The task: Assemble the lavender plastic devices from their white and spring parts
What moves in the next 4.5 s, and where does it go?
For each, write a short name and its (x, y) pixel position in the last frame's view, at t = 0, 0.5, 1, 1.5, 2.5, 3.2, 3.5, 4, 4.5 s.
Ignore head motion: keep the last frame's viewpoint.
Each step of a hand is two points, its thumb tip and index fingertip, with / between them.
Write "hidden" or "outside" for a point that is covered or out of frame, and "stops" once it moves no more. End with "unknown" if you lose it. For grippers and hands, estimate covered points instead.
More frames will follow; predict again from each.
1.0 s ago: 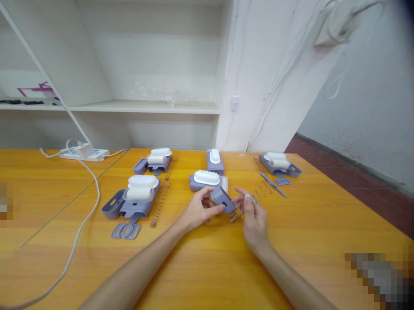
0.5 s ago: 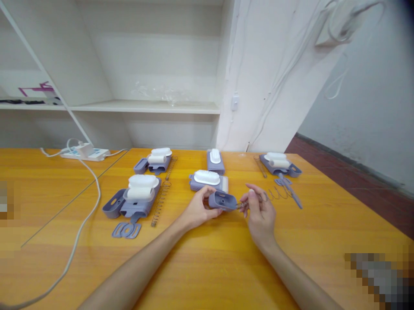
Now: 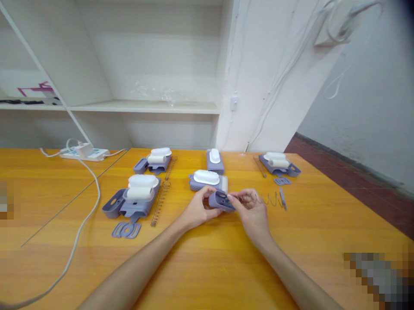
lavender end cap: (221, 201) (219, 202) (218, 201) (218, 201) (218, 200) (206, 195) (205, 195) (203, 188) (184, 180)
metal spring with lavender plate: (258, 199) (252, 201) (249, 203) (247, 200) (245, 200) (230, 189) (233, 191) (227, 191) (200, 175)
lavender device with white brush and roller: (208, 181) (208, 181) (208, 181) (208, 181) (208, 181) (210, 181) (214, 183) (224, 187) (232, 186)
left hand: (226, 213)/(219, 197) (225, 213)/(220, 197) (225, 213)/(220, 197) (226, 214)/(220, 197) (225, 212)/(217, 196) (202, 192)/(205, 185) (204, 190)/(206, 186) (199, 181)/(205, 180) (177, 176)/(183, 184)
right hand: (231, 196)/(240, 195) (228, 198)/(233, 199) (227, 202)/(229, 201) (228, 200)/(231, 199) (226, 200)/(230, 194) (226, 205)/(221, 188) (225, 204)/(224, 186) (233, 199)/(241, 178) (235, 198)/(246, 176)

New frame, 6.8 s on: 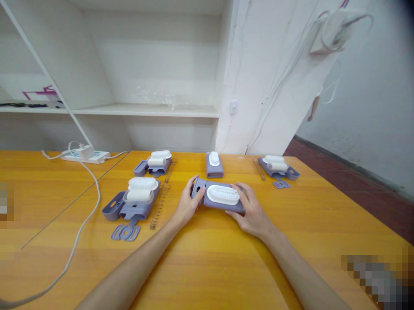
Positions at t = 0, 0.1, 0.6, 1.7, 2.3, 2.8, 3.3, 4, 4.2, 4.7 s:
lavender end cap: (199, 190) (199, 190) (194, 190) (200, 193) (201, 192) (207, 205) (208, 206) (229, 223) (232, 225) (236, 240)
lavender device with white brush and roller: (223, 197) (223, 197) (222, 197) (219, 199) (221, 197) (222, 198) (223, 198) (230, 204) (232, 205) (230, 213)
left hand: (204, 188)/(200, 176) (205, 188)/(200, 179) (201, 186)/(197, 182) (206, 196)/(201, 181) (207, 189)/(203, 181) (200, 184)/(204, 186) (201, 185)/(205, 187) (217, 213)/(220, 197) (216, 224)/(226, 204) (212, 212)/(220, 204)
right hand: (231, 210)/(232, 186) (230, 210)/(232, 186) (228, 210)/(230, 186) (228, 214)/(229, 189) (229, 210)/(233, 186) (235, 203)/(237, 182) (236, 203)/(236, 183) (240, 193)/(239, 182) (229, 198)/(233, 182) (230, 216)/(222, 195)

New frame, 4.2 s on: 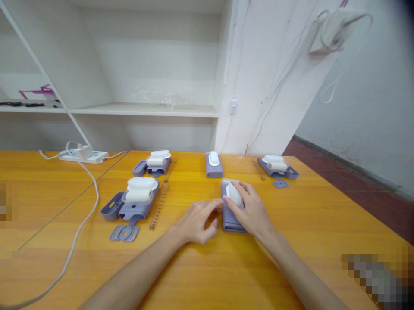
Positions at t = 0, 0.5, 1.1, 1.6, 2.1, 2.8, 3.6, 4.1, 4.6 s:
lavender end cap: (233, 226) (237, 241) (287, 238) (334, 236) (340, 234) stops
lavender device with white brush and roller: (233, 205) (231, 214) (272, 213) (315, 213) (314, 207) stops
white roller: (277, 166) (277, 166) (277, 166) (277, 166) (277, 166) (274, 167) (266, 163) (214, 196) (211, 199)
left hand: (216, 225)/(227, 205) (212, 213)/(220, 204) (212, 212)/(218, 202) (213, 212)/(218, 202) (216, 215)/(219, 213) (219, 216)/(217, 216) (218, 214)/(219, 212) (219, 211)/(219, 190) (214, 207)/(216, 196)
right hand: (229, 198)/(232, 182) (230, 216)/(221, 195) (273, 213)/(264, 194) (308, 210)/(304, 193) (296, 174)/(302, 168) (272, 165)/(280, 164) (266, 166)/(271, 167) (218, 201)/(217, 199) (249, 172)/(247, 168)

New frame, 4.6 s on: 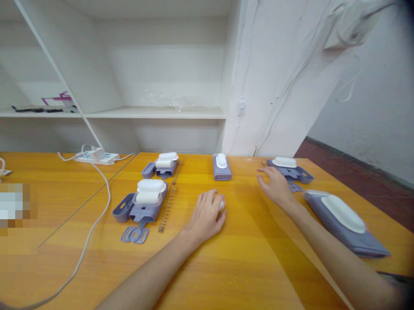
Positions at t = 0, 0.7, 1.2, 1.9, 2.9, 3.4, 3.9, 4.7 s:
white oval brush: (285, 162) (280, 161) (284, 166) (235, 198) (223, 206) (222, 205) (223, 206) (209, 194)
lavender slotted housing: (285, 171) (285, 171) (285, 171) (285, 171) (280, 169) (279, 168) (281, 160) (237, 196)
left hand: (223, 211)/(225, 200) (222, 210)/(225, 201) (222, 210)/(224, 200) (217, 203)/(220, 199) (230, 215)/(228, 201) (229, 215)/(226, 202) (229, 214)/(226, 202) (212, 202)/(213, 193)
right hand: (259, 176)/(257, 171) (274, 171)/(278, 158) (275, 168)/(286, 163) (236, 205)/(236, 199) (281, 175)/(286, 170) (280, 172)/(288, 171) (281, 164)/(290, 164) (239, 208)/(245, 198)

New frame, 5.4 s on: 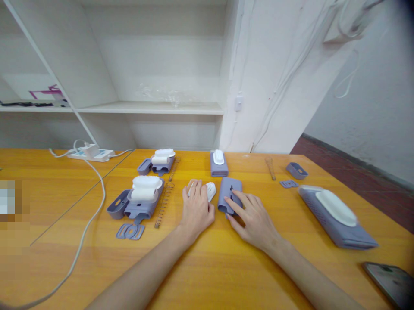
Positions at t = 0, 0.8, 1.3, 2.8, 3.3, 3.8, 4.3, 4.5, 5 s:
white roller: hidden hidden hidden (235, 204) (249, 196) (253, 201) (258, 190) (248, 198) (238, 195)
white oval brush: (210, 191) (210, 186) (214, 180) stops
lavender slotted housing: (230, 195) (234, 199) (231, 201) (223, 199) (217, 195) stops
clear plastic cover: hidden hidden hidden (236, 200) (250, 193) (255, 197) (260, 196) stops
left hand: (208, 202)/(208, 187) (209, 202)/(212, 189) (207, 199)/(210, 186) (232, 218)/(227, 196) (219, 202)/(217, 193) (216, 201)/(216, 194) (227, 211)/(214, 196) (225, 210)/(214, 192) (227, 211)/(217, 191)
right hand: (232, 215)/(225, 199) (238, 219)/(232, 206) (238, 222)/(228, 206) (236, 211)/(236, 200) (246, 197)/(246, 186) (250, 197)/(253, 194) (257, 195)/(258, 184) (250, 201)/(248, 191) (237, 199)/(238, 184)

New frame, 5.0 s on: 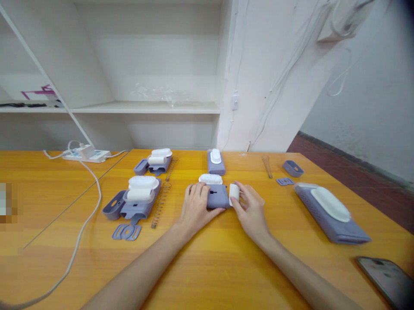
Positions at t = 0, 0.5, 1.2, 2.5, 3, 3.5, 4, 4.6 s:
white roller: (234, 194) (233, 194) (232, 196) (232, 198) (231, 198) (229, 188) (222, 180) (227, 186)
lavender slotted housing: (213, 196) (214, 197) (215, 198) (217, 198) (217, 198) (215, 192) (209, 187) (213, 191)
clear plastic cover: (254, 194) (254, 194) (254, 194) (254, 194) (254, 194) (252, 190) (243, 192) (236, 203)
left hand: (224, 210)/(213, 190) (224, 210)/(215, 191) (225, 212)/(214, 189) (225, 211)/(214, 185) (224, 212)/(215, 185) (222, 205)/(209, 181) (217, 197)/(202, 177) (221, 203)/(207, 180)
right hand: (233, 197)/(234, 183) (232, 193)/(234, 186) (231, 193)/(230, 184) (229, 211)/(228, 188) (228, 211)/(231, 183) (246, 194)/(245, 189) (243, 197)/(251, 178) (242, 197)/(250, 179)

